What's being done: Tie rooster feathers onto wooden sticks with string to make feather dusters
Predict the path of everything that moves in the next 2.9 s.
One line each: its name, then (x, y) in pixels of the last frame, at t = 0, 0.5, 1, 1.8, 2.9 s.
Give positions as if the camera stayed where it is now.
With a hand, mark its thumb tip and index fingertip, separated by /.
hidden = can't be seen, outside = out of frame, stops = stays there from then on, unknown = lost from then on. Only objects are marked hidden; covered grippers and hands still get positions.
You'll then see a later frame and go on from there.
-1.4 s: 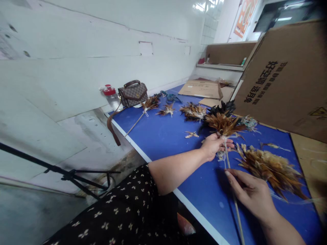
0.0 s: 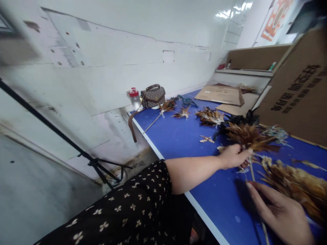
left hand: (254, 153)/(249, 158) (254, 151)/(249, 158) (253, 152)/(245, 154) (247, 150)/(241, 155) (248, 149)/(242, 155)
right hand: (250, 193)/(248, 186) (248, 188)/(243, 186) (247, 186)/(242, 187) (245, 182)/(241, 182) (244, 182)/(245, 182)

